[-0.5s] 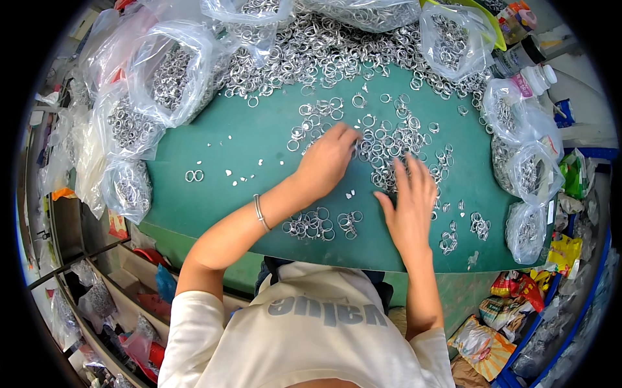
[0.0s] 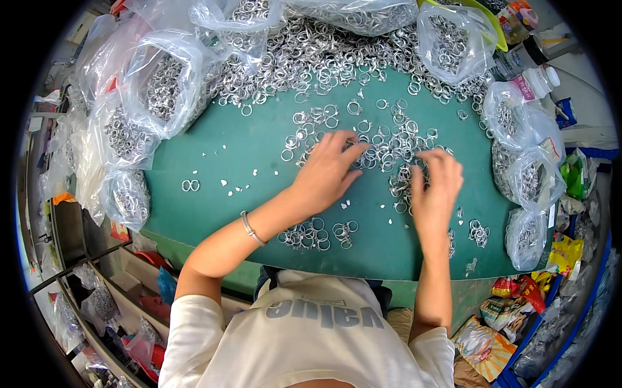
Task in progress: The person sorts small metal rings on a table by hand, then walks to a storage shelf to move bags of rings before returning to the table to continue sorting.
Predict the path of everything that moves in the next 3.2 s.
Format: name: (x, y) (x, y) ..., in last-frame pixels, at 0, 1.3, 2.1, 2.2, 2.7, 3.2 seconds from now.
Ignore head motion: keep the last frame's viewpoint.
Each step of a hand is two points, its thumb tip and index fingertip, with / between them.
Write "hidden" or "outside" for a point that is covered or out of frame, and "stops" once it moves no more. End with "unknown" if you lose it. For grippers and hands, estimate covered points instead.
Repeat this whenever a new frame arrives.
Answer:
small bunch of silver rings: hidden (325, 204) (340, 217) (342, 214) (344, 217) (343, 224)
left hand: (349, 165)/(364, 147) (314, 207)/(320, 202) (332, 219)/(337, 206) (333, 218)/(335, 208) (338, 217)/(339, 209) (335, 228)/(340, 217)
right hand: (416, 168)/(421, 156) (333, 213)/(334, 201) (347, 218)/(343, 203) (349, 215)/(347, 201) (354, 218)/(354, 208) (348, 222)/(342, 209)

